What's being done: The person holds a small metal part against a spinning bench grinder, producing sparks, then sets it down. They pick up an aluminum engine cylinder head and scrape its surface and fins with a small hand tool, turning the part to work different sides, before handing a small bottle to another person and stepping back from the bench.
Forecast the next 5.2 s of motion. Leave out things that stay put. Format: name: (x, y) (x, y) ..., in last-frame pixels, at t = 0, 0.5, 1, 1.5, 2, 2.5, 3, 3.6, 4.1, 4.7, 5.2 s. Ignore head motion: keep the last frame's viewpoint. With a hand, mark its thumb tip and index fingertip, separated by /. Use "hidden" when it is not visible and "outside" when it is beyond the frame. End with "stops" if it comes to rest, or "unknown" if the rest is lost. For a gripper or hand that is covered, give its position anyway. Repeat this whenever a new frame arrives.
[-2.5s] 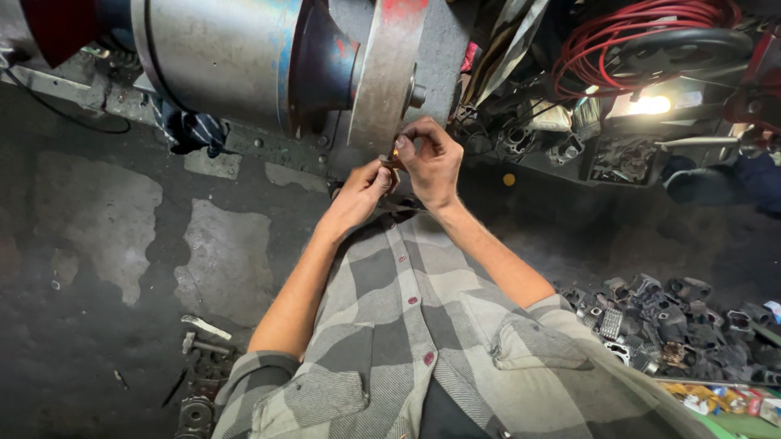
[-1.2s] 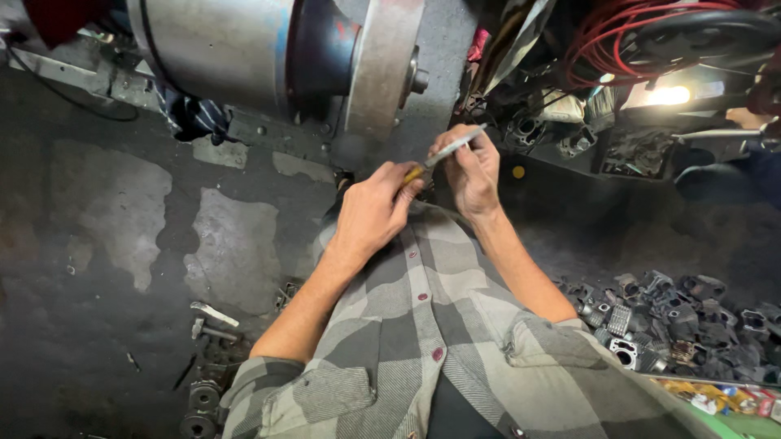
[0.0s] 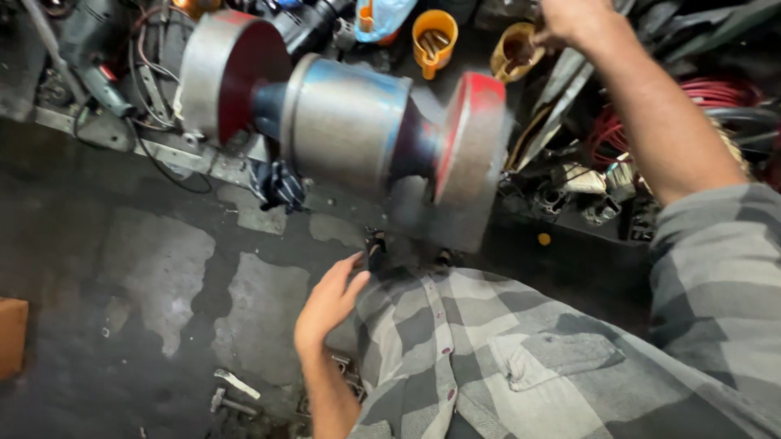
yellow-handled metal scraper: (539, 34) (582, 47) (607, 206) (567, 291) (448, 267) (268, 204) (53, 133) (123, 7) outside outside outside
left hand: (364, 277)/(358, 255) (149, 153)/(154, 144) outside outside (281, 156)/(284, 145) (193, 231)/(193, 218) (29, 225)/(31, 215) outside outside outside outside
right hand: (525, 52)/(530, 35) (561, 61)/(588, 52) (592, 201)/(587, 198) (554, 259)/(554, 260) (452, 265)/(444, 260) (263, 190)/(261, 198) (36, 115)/(49, 128) outside outside outside outside

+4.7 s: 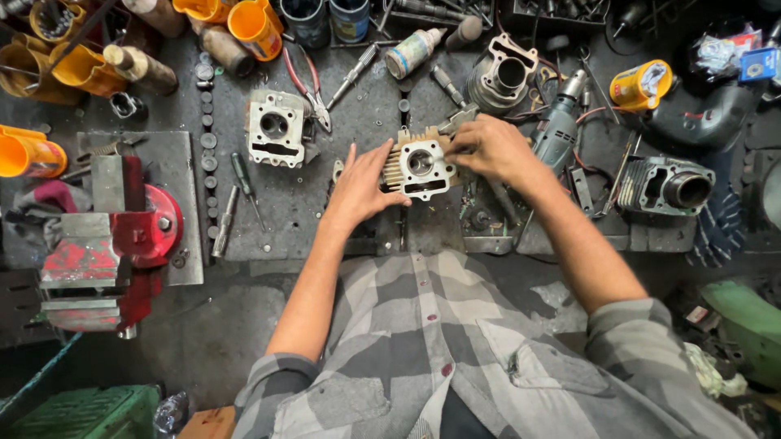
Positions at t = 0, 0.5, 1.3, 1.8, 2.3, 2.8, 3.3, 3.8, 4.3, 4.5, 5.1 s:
yellow-handled metal scraper: (459, 151) (463, 152) (462, 154) (462, 162) (465, 170) (461, 168) (454, 160) (495, 156) (479, 150) (458, 173) (451, 148)
tan finned cylinder head with intake pipe: (419, 166) (424, 166) (422, 162) (428, 176) (423, 186) (423, 183) (418, 179) (419, 175) (409, 163) (393, 164) (398, 164)
left hand: (409, 207)/(389, 138) (409, 208)/(398, 137) (390, 148)/(369, 128) (406, 140)/(405, 117) (412, 143)/(415, 120) (415, 141)/(419, 119) (425, 119)/(420, 99) (355, 140)/(354, 124) (375, 104)/(359, 100) (343, 190)/(342, 177) (375, 194)/(339, 134)
right hand: (453, 163)/(452, 151) (461, 163)/(456, 152) (463, 150)/(459, 148) (466, 162)/(459, 157) (464, 180)/(459, 171) (468, 173)/(459, 163) (459, 171)/(454, 162) (487, 160)/(487, 146) (473, 156)/(476, 142) (449, 176)/(452, 164) (447, 154)/(450, 142)

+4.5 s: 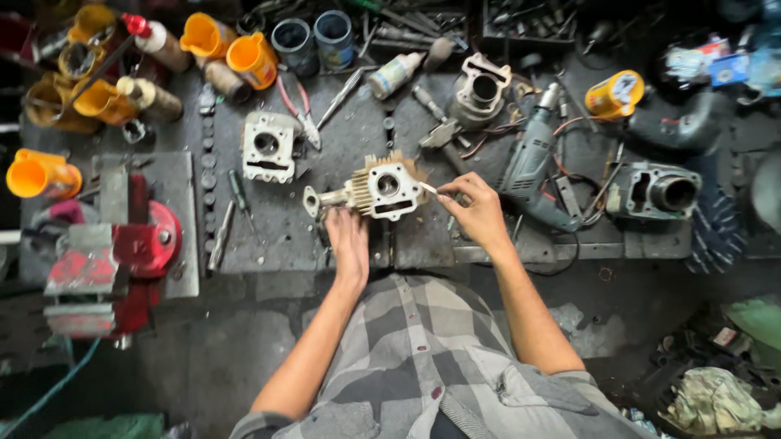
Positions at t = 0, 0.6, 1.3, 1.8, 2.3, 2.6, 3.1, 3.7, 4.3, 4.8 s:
yellow-handled metal scraper: (447, 195) (439, 173) (426, 214) (431, 208) (425, 186) (417, 165) (410, 160) (436, 190) (401, 182) (404, 180)
tan finned cylinder head with intake pipe: (387, 188) (390, 187) (392, 208) (394, 207) (395, 203) (398, 202) (399, 199) (360, 172) stops
left hand: (341, 213)/(341, 201) (370, 216)/(337, 161) (410, 243)/(355, 217) (413, 243)/(357, 218) (413, 240)/(357, 217) (414, 239)/(359, 214) (414, 237)/(361, 212) (389, 217)/(335, 162) (378, 219)/(348, 136) (373, 222)/(349, 139)
right hand: (439, 198)/(441, 187) (436, 178)/(439, 167) (416, 222)/(416, 214) (422, 213)/(424, 205) (422, 200)/(422, 191) (421, 178)/(415, 168) (418, 168)/(408, 160) (427, 192)/(427, 184) (399, 183)/(401, 176) (401, 188)/(403, 182)

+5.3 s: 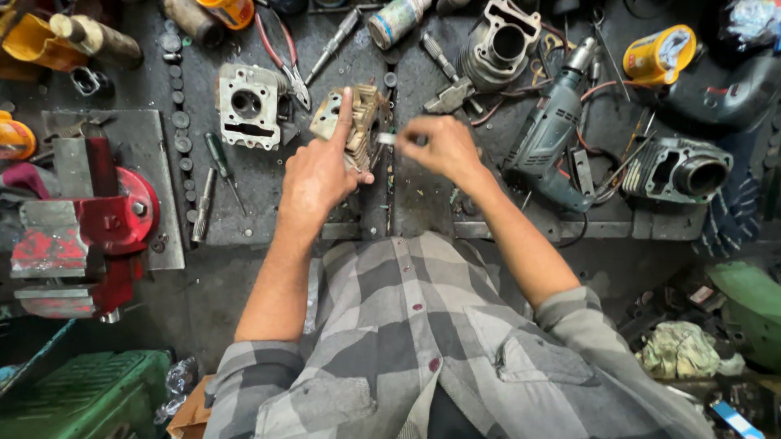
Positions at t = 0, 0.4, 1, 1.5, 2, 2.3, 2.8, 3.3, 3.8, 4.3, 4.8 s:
yellow-handled metal scraper: (402, 140) (404, 135) (398, 149) (401, 140) (402, 137) (395, 147) (398, 148) (423, 154) (434, 132) (433, 114) (436, 107)
left hand: (370, 182)/(344, 86) (370, 182)/(342, 87) (370, 185)/(341, 89) (371, 181)/(342, 86) (368, 184)/(339, 88) (369, 185)/(337, 89) (368, 191)/(334, 96) (378, 183)/(328, 96) (384, 183)/(337, 94) (388, 160)/(329, 73) (395, 155)/(340, 65)
right hand: (396, 147)/(399, 141) (399, 149)/(401, 143) (402, 144)/(405, 139) (399, 146)/(406, 139) (395, 145)/(401, 141) (391, 151)/(397, 145) (393, 148)/(399, 143) (392, 147)/(401, 143) (400, 144)/(406, 136) (406, 121)/(403, 113) (409, 116)/(411, 110)

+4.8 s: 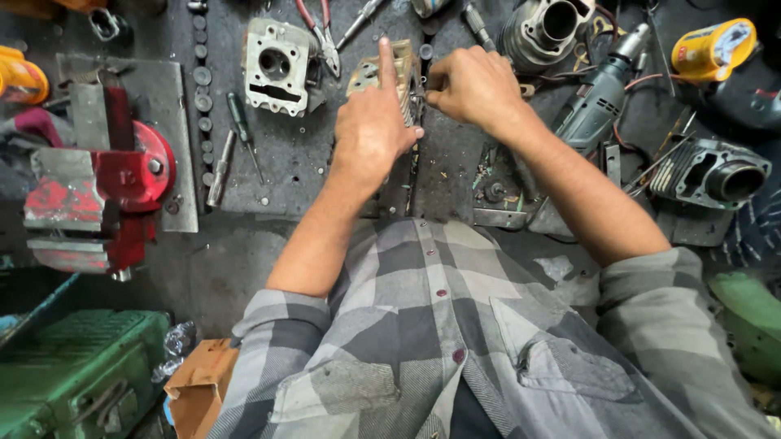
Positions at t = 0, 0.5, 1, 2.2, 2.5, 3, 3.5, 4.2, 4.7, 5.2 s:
yellow-handled metal scraper: (466, 89) (464, 106) (469, 108) (425, 127) (420, 128) (412, 120) (411, 103) (412, 102) (410, 120) (422, 119)
tan finned cylinder head with intake pipe: (384, 85) (384, 89) (384, 90) (379, 97) (374, 103) (366, 101) (366, 90) (366, 87) (370, 90) (372, 93)
left hand: (419, 135)/(373, 36) (414, 139)/(370, 41) (413, 144)/(369, 45) (391, 159)/(388, 57) (380, 169)/(377, 74) (373, 163)/(369, 64) (374, 151)/(369, 47) stops
right hand: (437, 96)/(440, 90) (435, 104)/(443, 101) (432, 104)/(440, 100) (426, 125)/(430, 117) (414, 131)/(420, 127) (406, 126)/(409, 117) (406, 112)/(410, 102) (409, 109)/(412, 98) (408, 120)/(415, 113) (414, 126)/(421, 121)

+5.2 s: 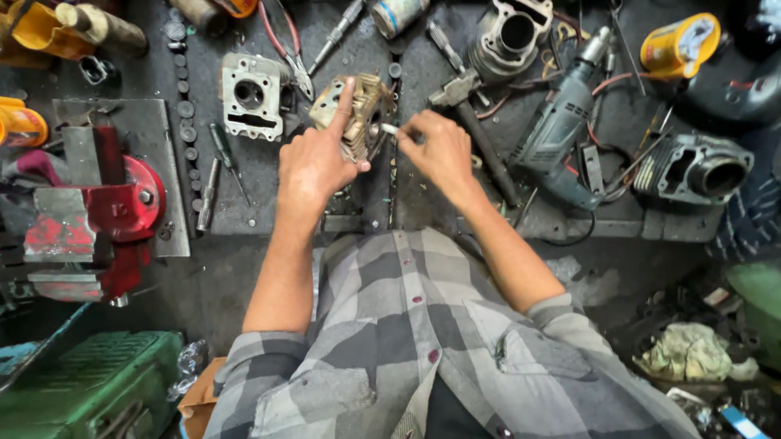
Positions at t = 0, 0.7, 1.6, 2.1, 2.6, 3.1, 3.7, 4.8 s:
yellow-handled metal scraper: (405, 134) (393, 133) (456, 169) (452, 123) (435, 147) (435, 119) (428, 119) (423, 135)
tan finned cylinder head with intake pipe: (354, 115) (354, 110) (347, 70) (358, 117) (362, 142) (388, 94) (383, 105) (387, 105)
left hand: (365, 170)/(348, 76) (367, 163)/(347, 69) (331, 82)/(315, 36) (349, 11)/(354, 12) (368, 157)/(344, 101) (405, 89)/(393, 51) (395, 97)/(391, 60) (397, 105)/(395, 64)
right hand: (398, 141)/(405, 137) (392, 133)/(400, 128) (451, 144)/(449, 144) (438, 115)/(440, 111) (422, 145)/(423, 138) (428, 119)/(431, 114) (420, 121)/(425, 122) (417, 133)/(426, 132)

